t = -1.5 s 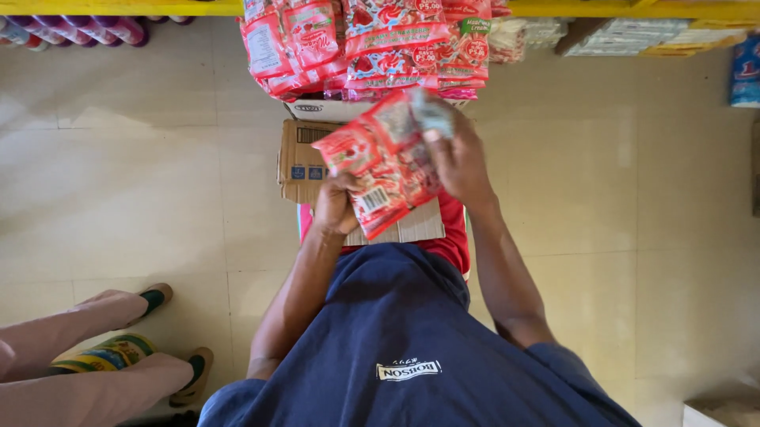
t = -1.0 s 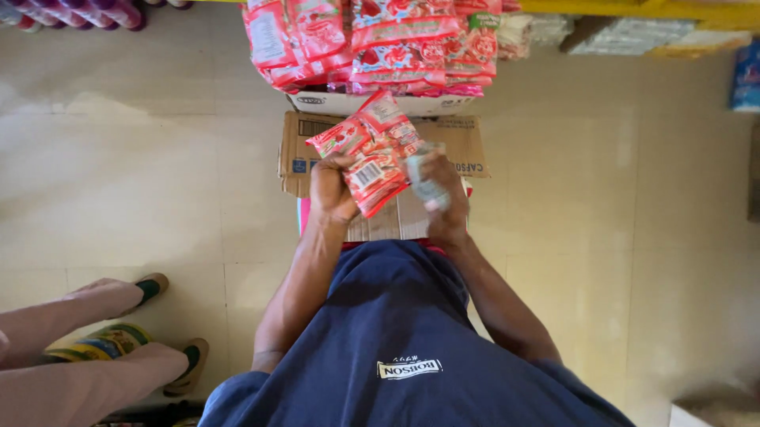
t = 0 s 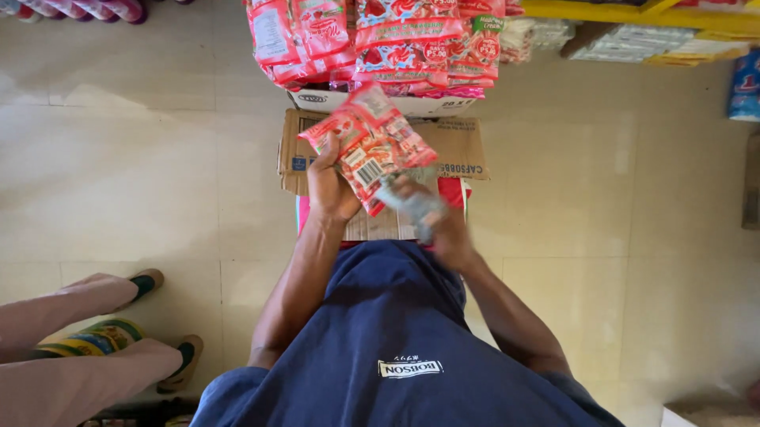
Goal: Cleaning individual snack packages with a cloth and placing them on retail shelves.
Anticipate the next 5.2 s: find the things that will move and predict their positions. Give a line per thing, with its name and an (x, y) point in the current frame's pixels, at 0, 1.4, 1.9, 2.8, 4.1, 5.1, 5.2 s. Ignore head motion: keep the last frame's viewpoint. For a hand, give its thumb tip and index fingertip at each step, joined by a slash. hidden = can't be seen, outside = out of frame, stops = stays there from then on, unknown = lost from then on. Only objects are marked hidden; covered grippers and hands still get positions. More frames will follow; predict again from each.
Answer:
red Monami candy bag: (369, 147) (391, 188) (375, 153) (401, 137) (381, 168) (358, 143) (357, 141)
grey-green cloth: (411, 205) (451, 140) (406, 176) (475, 160) (404, 120) (403, 119) (416, 128)
left hand: (327, 134)/(350, 128) (357, 197)/(371, 175) (351, 184)/(370, 162) (364, 163)/(365, 132) (369, 157)/(395, 152) (320, 145)/(355, 130) (317, 143)/(350, 128)
right hand: (421, 214)/(401, 209) (451, 155)/(453, 130) (379, 224)/(370, 181) (425, 169)/(447, 157) (390, 128)/(403, 94) (397, 135)/(402, 99) (408, 142)/(412, 113)

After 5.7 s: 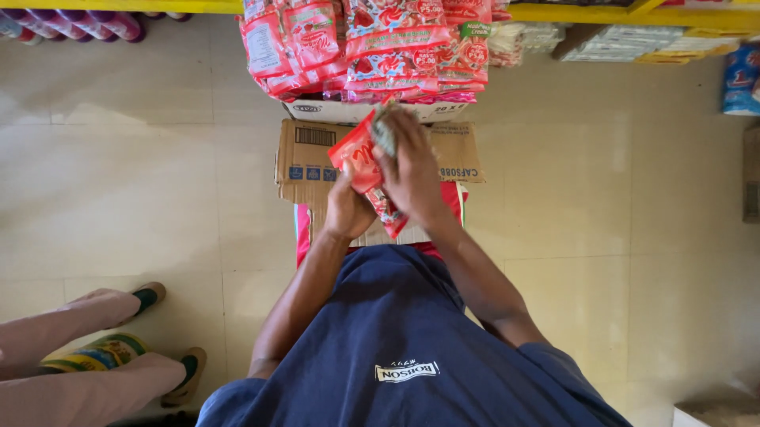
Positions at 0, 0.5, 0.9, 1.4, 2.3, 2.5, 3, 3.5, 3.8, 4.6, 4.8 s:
red Monami candy bag: (366, 166) (379, 142) (358, 160) (357, 142) (360, 158) (358, 139) (343, 151) (363, 138) (340, 126) (383, 204) (387, 185)
grey-green cloth: (385, 130) (383, 162) (380, 131) (365, 183) (378, 132) (371, 175) (396, 137) (373, 168) (402, 185) (434, 159) (433, 144)
left hand: (341, 159)/(379, 145) (333, 151)/(373, 144) (325, 151)/(365, 139) (295, 144)/(346, 135) (325, 144)/(372, 135) (297, 142)/(342, 130) (292, 148)/(338, 129) (312, 155)/(354, 139) (274, 139)/(316, 106) (364, 213)/(374, 182) (368, 196)/(371, 172)
right hand: (372, 145)/(381, 116) (354, 202)/(349, 159) (371, 151)/(377, 112) (347, 229)/(329, 191) (364, 157)/(363, 118) (344, 219)/(332, 183) (396, 157)/(398, 118) (339, 208)/(336, 164) (401, 184)/(403, 166) (421, 189)/(420, 168) (431, 161)/(441, 130)

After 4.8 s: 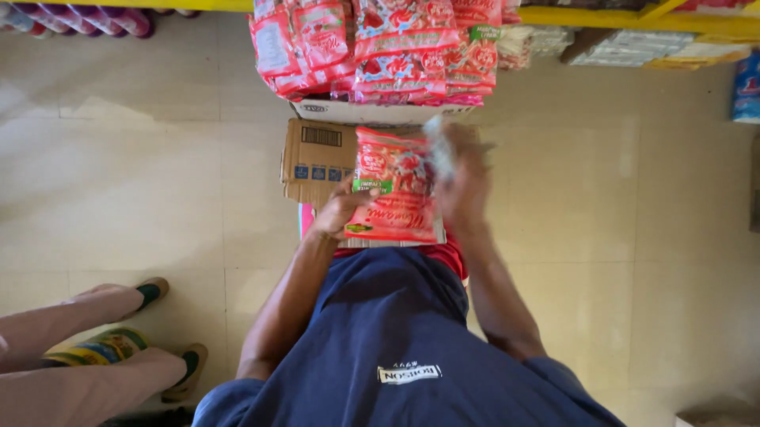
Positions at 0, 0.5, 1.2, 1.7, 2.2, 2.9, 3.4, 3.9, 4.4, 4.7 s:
red Monami candy bag: (394, 186) (383, 192) (366, 163) (364, 133) (324, 36) outside outside outside outside outside
grey-green cloth: (442, 147) (391, 145) (400, 158) (426, 164) (404, 70) outside outside outside outside outside
left hand: (375, 197)/(378, 174) (362, 197)/(367, 165) (350, 175)/(346, 148) (334, 156)/(336, 128) (286, 46)/(284, 18) outside outside outside outside outside
right hand: (439, 164)/(450, 133) (372, 165)/(378, 124) (390, 181)/(408, 129) (402, 166)/(411, 146) (378, 72)/(395, 48) outside outside outside outside outside

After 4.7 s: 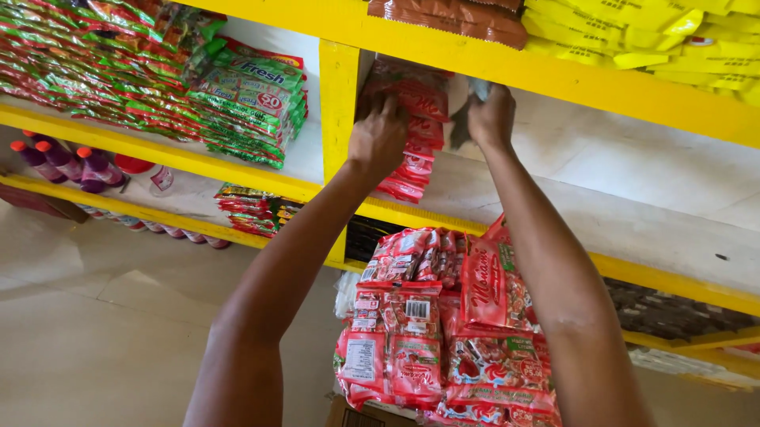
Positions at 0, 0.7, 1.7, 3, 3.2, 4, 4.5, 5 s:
grey-green cloth: (469, 109) (450, 111) outside outside outside outside outside outside
red Monami candy bag: (496, 287) (496, 287) (496, 287) outside outside outside outside outside
left hand: (393, 129)/(396, 115) (399, 120)/(393, 117) (414, 343)/(410, 319) outside outside outside outside outside
right hand: (463, 94)/(469, 87) (443, 103)/(438, 104) outside/(619, 413) outside outside outside outside outside

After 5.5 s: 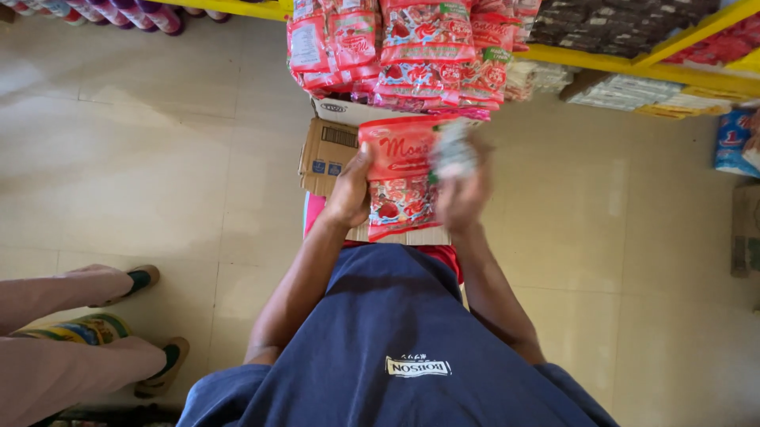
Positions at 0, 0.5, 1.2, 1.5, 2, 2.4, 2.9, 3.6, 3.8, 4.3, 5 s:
grey-green cloth: (452, 152) (408, 143) (394, 161) (447, 118) (403, 182) (395, 146) (453, 137) (442, 145) (454, 177) (413, 168) (429, 134)
red Monami candy bag: (406, 176) (398, 195) (401, 212) (406, 193) (408, 186) (408, 202) (402, 179) (402, 189) (396, 179) (392, 148) (391, 177)
left hand: (370, 146)/(392, 148) (385, 164)/(401, 168) (395, 208)/(408, 196) (391, 196)/(398, 190) (394, 185)/(406, 182) (399, 196)/(414, 190) (388, 172)/(393, 159) (382, 187)/(391, 167) (371, 175)/(377, 155) (364, 157)/(378, 149) (359, 158)/(372, 147)
right hand: (447, 165)/(462, 135) (399, 150)/(400, 132) (381, 168)/(382, 136) (442, 108)/(443, 112) (371, 201)/(375, 151) (376, 149)/(379, 120) (448, 148)/(452, 119) (442, 148)/(434, 152) (445, 165)/(438, 175) (376, 193)/(387, 149) (421, 140)/(418, 127)

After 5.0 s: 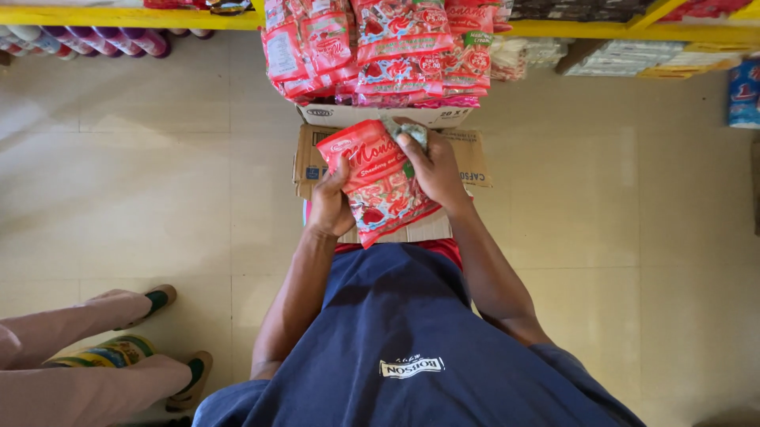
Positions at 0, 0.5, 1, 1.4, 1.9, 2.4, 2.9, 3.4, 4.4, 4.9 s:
grey-green cloth: (407, 132) (452, 147) (387, 165) (408, 149) (405, 109) (377, 165) (422, 190) (390, 117) (438, 142) (387, 145)
red Monami candy bag: (378, 178) (360, 149) (359, 147) (350, 143) (365, 153) (371, 144) (364, 129) (380, 171) (370, 154) (376, 176)
left hand: (342, 164)/(356, 151) (313, 147)/(336, 135) (312, 149)/(347, 133) (305, 146)/(332, 132) (328, 148)/(352, 132) (320, 157)/(352, 145) (296, 132)/(329, 115) (358, 153)/(373, 144) (324, 145)/(352, 139) (349, 153)/(373, 150)
right hand: (399, 139)/(396, 125) (453, 150)/(451, 159) (367, 199)/(363, 158) (408, 169)/(415, 132) (397, 117)/(401, 93) (339, 205)/(333, 170) (413, 201)/(427, 174) (391, 145)/(385, 132) (444, 150)/(437, 124) (365, 169)/(367, 131)

